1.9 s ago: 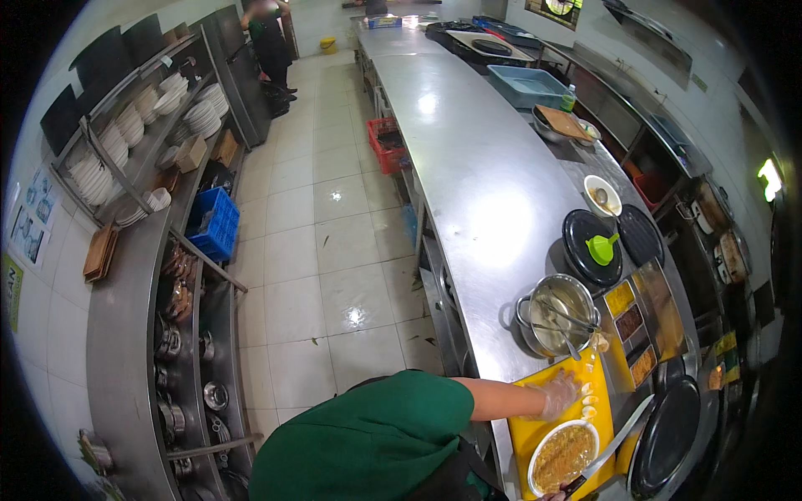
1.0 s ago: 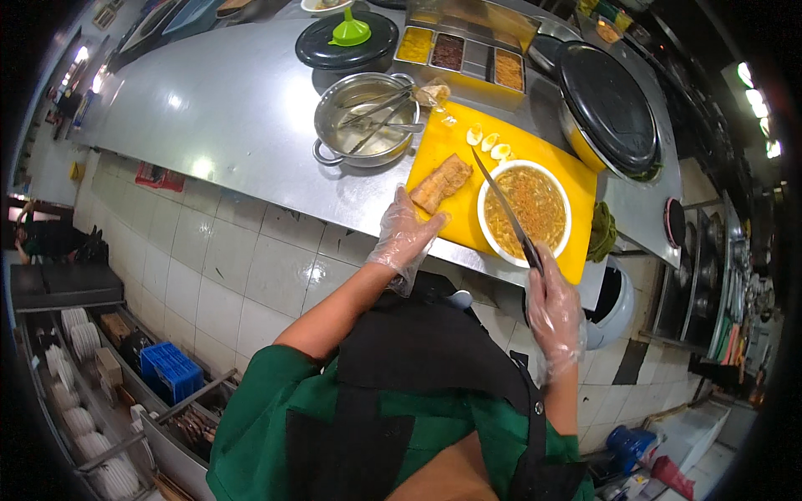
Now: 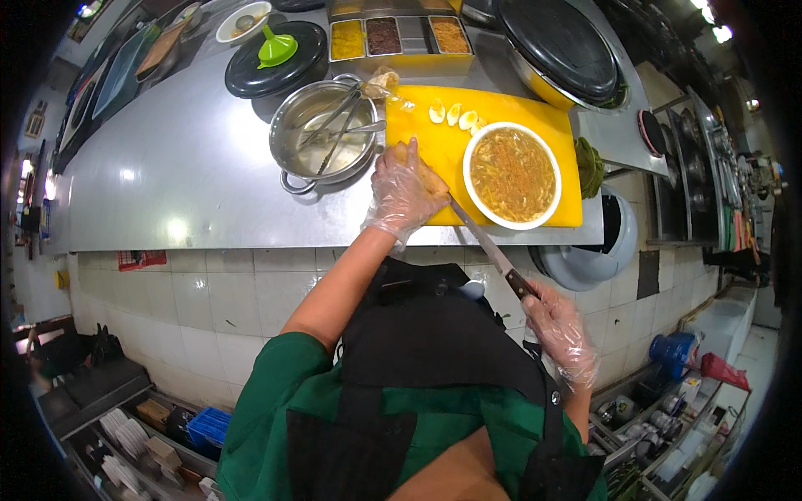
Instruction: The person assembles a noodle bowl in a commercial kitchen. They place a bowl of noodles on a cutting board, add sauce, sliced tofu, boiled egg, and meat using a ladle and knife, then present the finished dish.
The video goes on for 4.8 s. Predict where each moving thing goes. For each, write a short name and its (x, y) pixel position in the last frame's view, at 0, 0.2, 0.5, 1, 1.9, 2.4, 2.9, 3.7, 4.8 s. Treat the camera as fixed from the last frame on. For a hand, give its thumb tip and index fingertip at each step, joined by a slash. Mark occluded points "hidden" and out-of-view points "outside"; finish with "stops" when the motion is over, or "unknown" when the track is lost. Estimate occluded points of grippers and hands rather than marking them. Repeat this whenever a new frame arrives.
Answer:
long kitchen knife with dark handle: (494, 253) (489, 265) (473, 256) (482, 245) (484, 244) (467, 248) (435, 242) (533, 227) (561, 126)
sliced golden fried tofu block: (431, 182) (431, 185) (430, 187) (430, 193) (431, 193) (433, 191) (436, 192) hidden (529, 175)
left hand: (444, 199)/(410, 140) (445, 202)/(416, 141) (436, 213)/(426, 144) (417, 224)/(454, 156) (415, 228)/(450, 156) (439, 229)/(455, 166) (451, 214)/(448, 153) (545, 205)/(545, 149) (289, 140)/(280, 120)
right hand: (526, 300)/(521, 288) (516, 311)/(508, 303) (495, 298)/(490, 301) (533, 291)/(523, 267) (545, 293)/(526, 266) (470, 291)/(474, 265) (432, 272)/(438, 249) (535, 262)/(538, 240) (586, 202)/(585, 172)

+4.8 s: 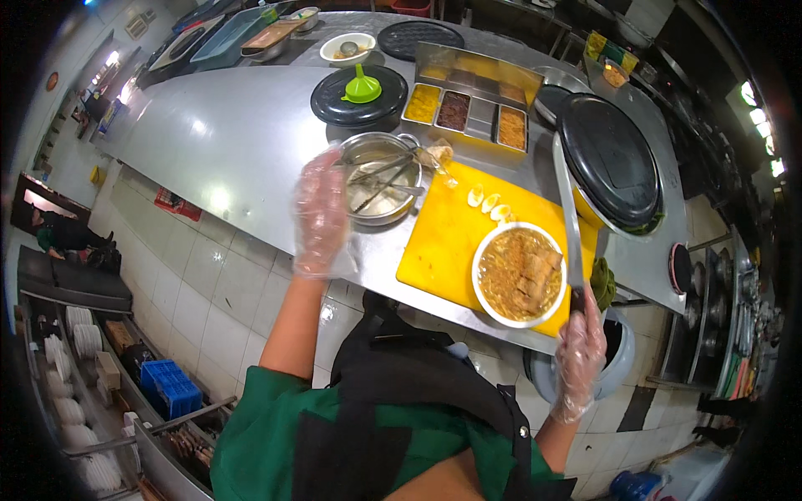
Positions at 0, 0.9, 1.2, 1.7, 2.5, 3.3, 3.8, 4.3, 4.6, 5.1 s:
long kitchen knife with dark handle: (573, 238) (375, 206) (382, 200) stops
boiled egg wedge: (475, 197) (475, 197) (475, 197) (475, 197) (477, 195) (472, 203) (474, 199) (474, 198) (488, 189) (498, 213)
boiled egg wedge: (500, 212) (500, 212) (500, 212) (500, 212) (500, 212) (496, 216) (521, 194) (537, 231) (529, 242) (531, 238)
left hand: (338, 176)/(337, 156) (350, 165)/(350, 158) (341, 162)/(344, 153) (424, 211)/(437, 187) (477, 188)/(477, 175) (472, 208)/(474, 198) (472, 206)/(471, 196) (471, 206)/(472, 198) (487, 201)/(486, 188) (518, 253)/(514, 241)
right hand: (573, 314)/(583, 286) (396, 252)/(391, 223) (399, 236)/(395, 220) (544, 212)/(552, 197) (521, 204)/(524, 199) (492, 225)/(496, 218) (521, 202)/(528, 196) (536, 245)/(541, 236) (536, 250)/(538, 238) (548, 241)/(550, 231)

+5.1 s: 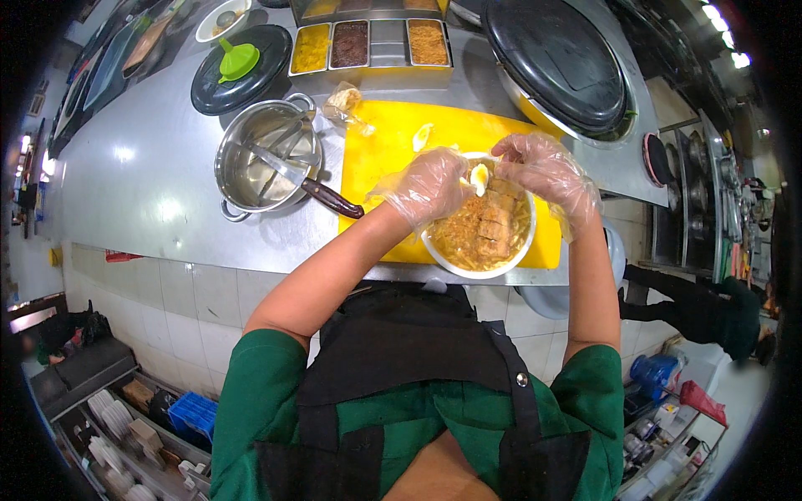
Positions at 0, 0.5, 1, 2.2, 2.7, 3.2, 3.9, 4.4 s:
boiled egg wedge: (431, 156) (453, 189) stops
boiled egg wedge: (422, 137) (422, 137) hidden (421, 128) (436, 116) (437, 150) (437, 198) (437, 198)
boiled egg wedge: (447, 153) (447, 153) hidden (457, 121) (462, 166) stops
left hand: (469, 191)/(460, 176) (419, 133)/(410, 117) (422, 143)/(423, 129) (420, 126)/(419, 117) (442, 125)/(438, 112) (470, 203)/(461, 193) (421, 208)/(422, 186) (569, 320)/(590, 309)
right hand: (502, 172)/(502, 158) (462, 134)/(466, 125) (440, 159)/(454, 151) (456, 145)/(457, 137) (471, 175)/(469, 156) (540, 172)/(541, 161) (567, 247)/(574, 239) (425, 409)/(428, 408)

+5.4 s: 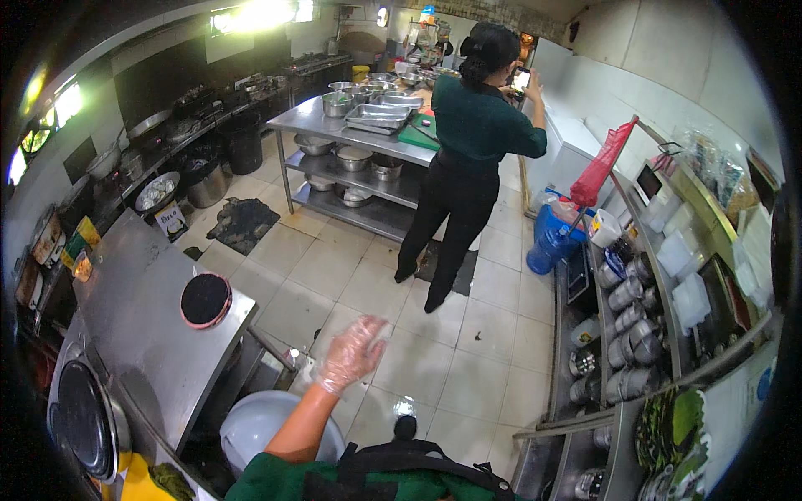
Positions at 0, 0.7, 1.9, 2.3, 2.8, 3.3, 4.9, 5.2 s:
steel mixing bowl with meat pieces: hidden hidden (384, 83) (384, 83) (384, 83) (384, 83) (396, 96) (393, 72)
left hand: (382, 344)/(383, 321) (293, 265)/(292, 252) (251, 235)/(249, 242) (238, 168)/(237, 169) (216, 189)/(214, 193) (213, 153)/(212, 156) (384, 102)/(388, 100) (382, 78)/(385, 81)
right hand: (512, 486)/(515, 487) (449, 300)/(454, 302) (324, 152)/(329, 153) (313, 118)/(319, 121) (285, 109)/(287, 111) (288, 106)/(290, 109) (241, 123)/(238, 125) (224, 133)/(221, 135)

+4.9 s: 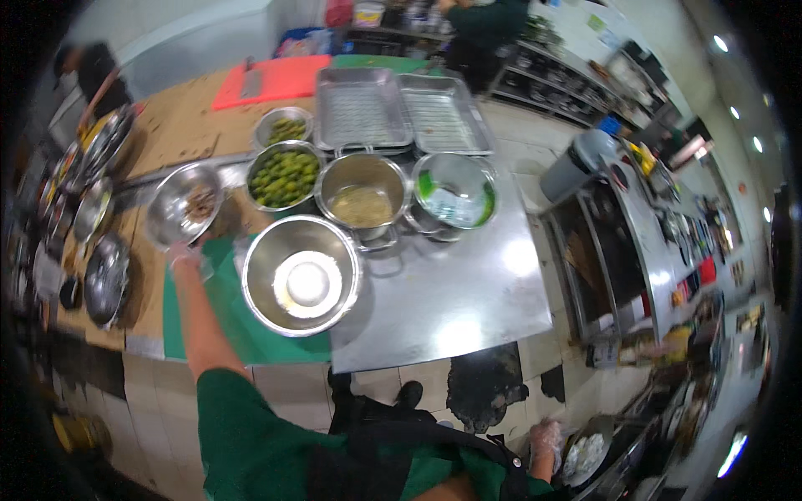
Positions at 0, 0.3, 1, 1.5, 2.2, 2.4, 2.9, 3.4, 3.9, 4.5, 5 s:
steel mixing bowl with meat pieces: (186, 205) (138, 188) (508, 179) (582, 225) (517, 151) (522, 125) (520, 90) (526, 72) (566, 82) (596, 102) (634, 111)
left hand: (203, 239)/(182, 243) (150, 231)/(156, 225) (495, 217)/(486, 217) (568, 246)/(567, 248) (516, 174)/(511, 171) (521, 141)/(518, 142) (518, 99)/(517, 103) (524, 80)/(523, 82) (559, 83)/(559, 84) (587, 92)/(585, 94) (627, 113)/(632, 119)
right hand: (538, 425)/(540, 424) (516, 477)/(518, 477) (582, 372)/(581, 374) (564, 402)/(562, 408) (588, 220)/(584, 219) (584, 197)/(582, 197) (582, 123)/(580, 122) (582, 133)/(581, 134) (589, 128)/(588, 130) (612, 112)/(613, 114) (634, 125)/(636, 131)

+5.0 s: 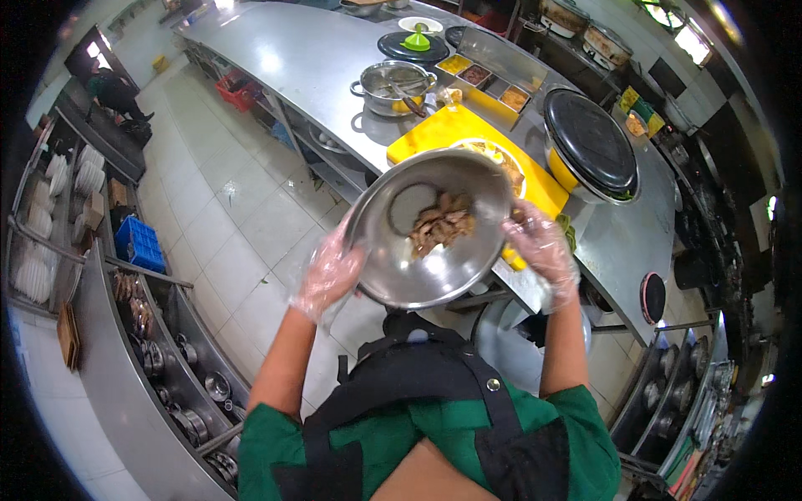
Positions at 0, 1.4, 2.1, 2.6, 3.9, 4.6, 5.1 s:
steel mixing bowl with meat pieces: (429, 228) (541, 155) (581, 215) (577, 213) (581, 234) (557, 187) (548, 173)
metal tongs: hidden (407, 92) (407, 92) (407, 92) (407, 92) (460, 122) (516, 201)
left hand: (360, 249)/(365, 206) (540, 173)/(552, 183) (413, 114)/(386, 121) (399, 115)/(400, 126) (383, 54)/(380, 55) (436, 104)/(453, 95) (504, 161)/(508, 161)
right hand: (503, 226)/(508, 208) (559, 198)/(568, 206) (581, 265)/(585, 281) (583, 263)/(586, 274) (577, 276)/(579, 301) (569, 232)/(571, 241) (566, 216)/(578, 218)

